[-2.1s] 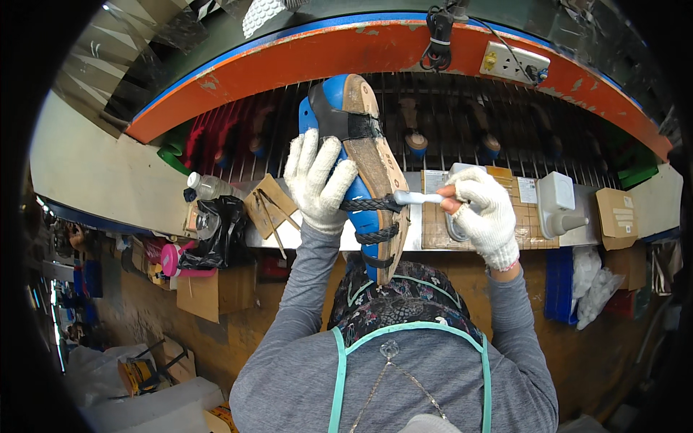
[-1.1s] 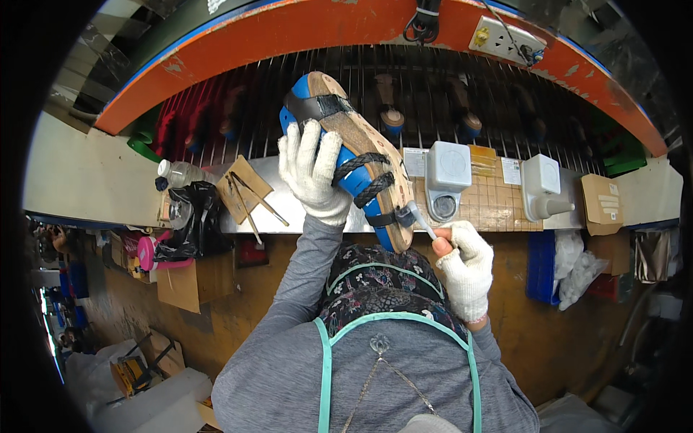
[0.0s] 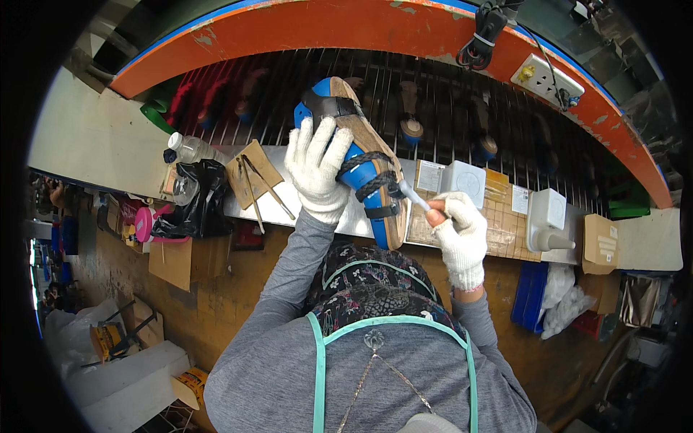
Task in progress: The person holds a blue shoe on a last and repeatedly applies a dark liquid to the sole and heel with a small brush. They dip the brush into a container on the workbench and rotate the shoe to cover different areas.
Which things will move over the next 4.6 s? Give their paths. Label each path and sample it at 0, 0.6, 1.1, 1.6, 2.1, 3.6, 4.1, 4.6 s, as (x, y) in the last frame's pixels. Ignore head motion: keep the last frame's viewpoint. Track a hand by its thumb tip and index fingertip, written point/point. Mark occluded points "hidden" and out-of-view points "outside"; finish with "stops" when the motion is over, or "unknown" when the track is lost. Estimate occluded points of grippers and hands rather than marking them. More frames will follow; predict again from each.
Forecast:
blue shoe last with black-strapped sandal: (357, 160) (367, 176) (370, 180) (403, 179) (423, 194) (337, 211) (407, 206) (395, 205)
small white-handled brush: (416, 198) (422, 215) (424, 214) (440, 188) (454, 179) (457, 237) (452, 205) (428, 163)
left hand: (354, 156)/(350, 132) (358, 173)/(356, 143) (359, 173)/(355, 144) (400, 216)/(393, 166) (415, 262)/(433, 215) (293, 182)/(358, 186) (388, 198)/(406, 177) (390, 215)/(387, 184)
right hand: (430, 216)/(428, 208) (434, 238)/(435, 235) (434, 233)/(436, 227) (450, 204)/(451, 194) (464, 193)/(464, 180) (466, 245)/(463, 247) (465, 227)/(471, 219) (449, 188)/(453, 180)

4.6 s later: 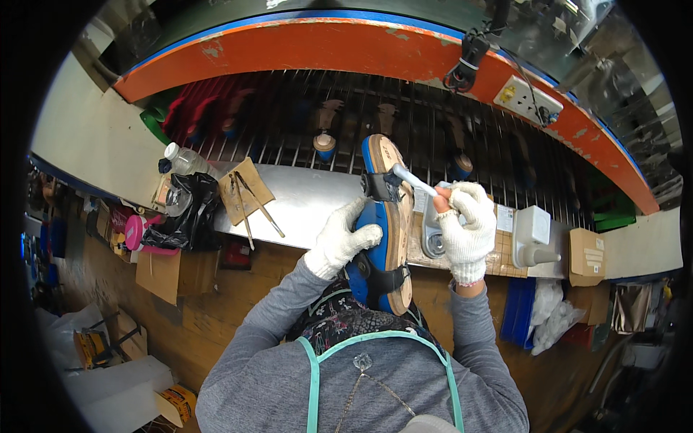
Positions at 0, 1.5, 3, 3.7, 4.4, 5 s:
blue shoe last with black-strapped sandal: (384, 222) (398, 190) (342, 221) (381, 250) (399, 259) (381, 213)
small white-handled brush: (416, 181) (431, 241) (398, 239) (412, 229) (436, 224) (420, 156)
left hand: (380, 230)/(376, 202) (378, 160)/(394, 162) (334, 182)/(345, 185) (385, 213)/(427, 225) (405, 234)/(443, 254) (364, 204)/(389, 189)
right hand: (436, 204)/(440, 196) (447, 250)/(455, 242) (415, 247)/(416, 238) (427, 231)/(427, 216) (458, 227)/(456, 216) (437, 174)/(440, 169)

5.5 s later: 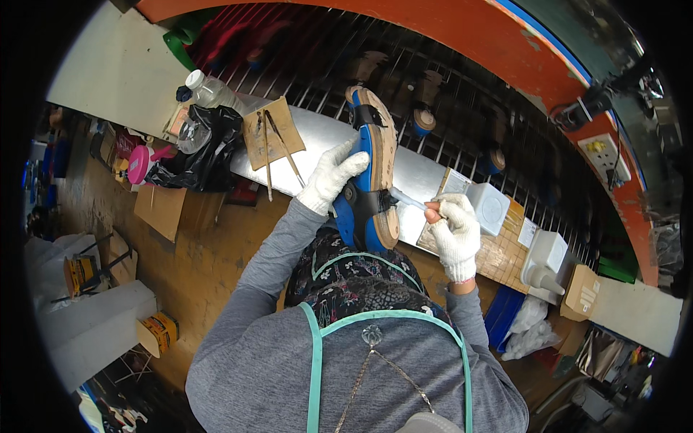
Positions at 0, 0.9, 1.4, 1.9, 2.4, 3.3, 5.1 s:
blue shoe last with black-strapped sandal: (370, 171) (327, 90) (312, 58) (302, 61) hidden hidden hidden
blue shoe last with black-strapped sandal: (363, 78) (363, 78) (363, 78) (361, 98) (384, 200) (303, 164) (458, 236)
small white-handled brush: (409, 200) (400, 103) (422, 141) (443, 181) (461, 220) (459, 248) (504, 204)
left hand: (365, 156)/(369, 141) (296, 97)/(313, 103) (235, 143)/(257, 142) (282, 137)/(300, 143) (359, 190)/(382, 177) (346, 204)/(333, 162) (441, 221)/(458, 231)
right hand: (427, 213)/(429, 207) (369, 113)/(376, 105) (309, 63)/(330, 59) (357, 96)/(377, 97) (453, 233)/(457, 231) (465, 260)/(464, 260) (512, 228)/(524, 222)

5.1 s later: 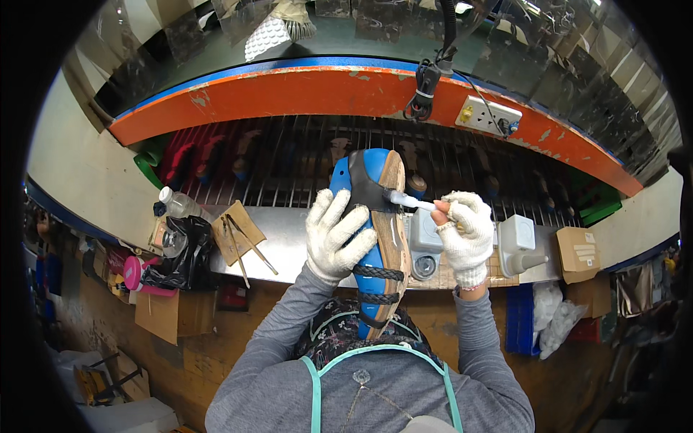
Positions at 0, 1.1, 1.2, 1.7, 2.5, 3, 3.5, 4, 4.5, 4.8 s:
blue shoe last with black-strapped sandal: (376, 240) (349, 223) (347, 227) (344, 242) (326, 231) (324, 218) (330, 222) (329, 221) (334, 224) (340, 225)
small white-handled brush: (414, 202) (406, 249) (402, 259) (382, 232) (370, 223) (387, 237) (389, 262) (388, 237) (388, 263) (389, 248)
left hand: (368, 240)/(374, 236) (347, 225)/(345, 222) (344, 226)/(344, 224) (339, 241)/(344, 239) (324, 230)/(327, 224) (322, 215)/(314, 205) (331, 218)/(328, 206) (329, 219)/(331, 207) (331, 217)/(324, 197) (334, 218)/(330, 196)
right hand: (432, 218)/(438, 207) (416, 262)/(414, 259) (413, 273)/(412, 269) (406, 249)/(407, 242) (396, 233)/(398, 223) (403, 249)/(403, 245) (402, 281)/(400, 279) (408, 256)/(412, 250) (401, 280)/(399, 278) (405, 268)/(406, 265)

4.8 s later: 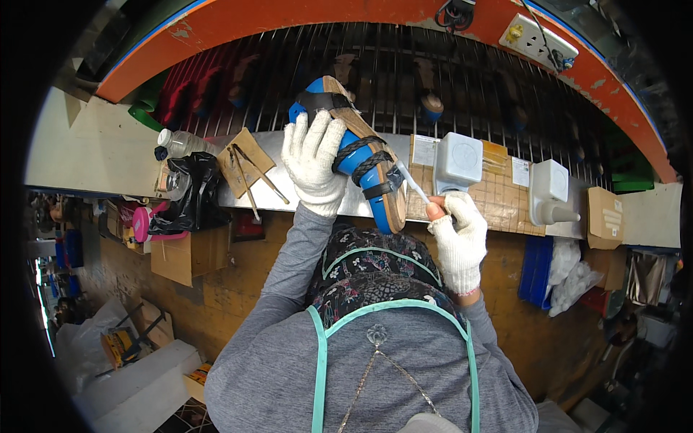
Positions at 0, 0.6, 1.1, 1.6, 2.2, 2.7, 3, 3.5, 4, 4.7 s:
blue shoe last with black-strapped sandal: (355, 154) (361, 149) (368, 151) (399, 154) (417, 175) (381, 180) (328, 178) (338, 185) (397, 183) (371, 176)
small white-handled brush: (413, 184) (422, 193) (423, 170) (430, 157) (446, 158) (460, 203) (461, 205) (459, 214) (436, 176) (406, 143)
left hand: (348, 146)/(342, 121) (351, 143)/(339, 113) (356, 147)/(348, 116) (400, 187)/(387, 140) (418, 239)/(424, 191) (392, 234)/(397, 187) (267, 171)/(313, 148) (287, 172)/(340, 160) (384, 190)/(387, 156) (354, 171)/(367, 146)
right hand: (430, 210)/(431, 205) (437, 213)/(435, 211) (438, 192)/(438, 185) (443, 176)/(444, 165) (459, 172)/(459, 163) (474, 217)/(474, 216) (469, 220)/(472, 220) (466, 222)/(463, 223) (455, 198)/(462, 188) (430, 157)/(433, 146)

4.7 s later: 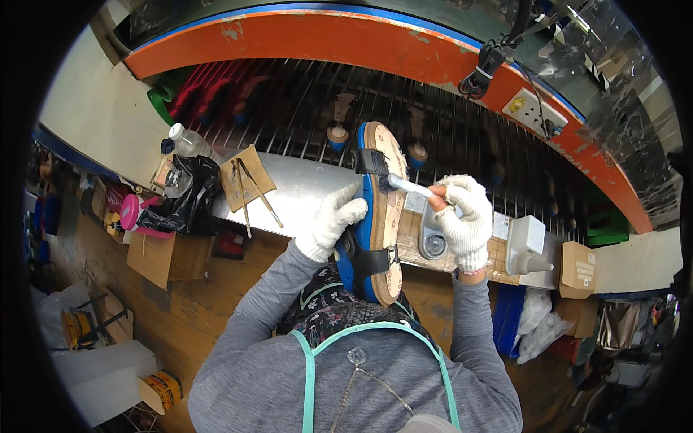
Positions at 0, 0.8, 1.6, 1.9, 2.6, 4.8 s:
blue shoe last with black-strapped sandal: (375, 212) (385, 188) (387, 216) (361, 210) (352, 207) (366, 207)
small white-handled brush: (412, 187) (420, 218) (421, 207) (416, 256) (399, 228) (408, 196)
left hand: (364, 205)/(373, 186) (371, 167)/(387, 157) (365, 180)/(386, 176) (351, 182)/(352, 180) (345, 178)/(347, 179) (326, 181)/(372, 183)
right hand: (430, 202)/(434, 193) (439, 232)/(447, 224) (439, 224)/(440, 219) (433, 266)/(436, 259) (419, 238)/(422, 230) (434, 214)/(438, 212)

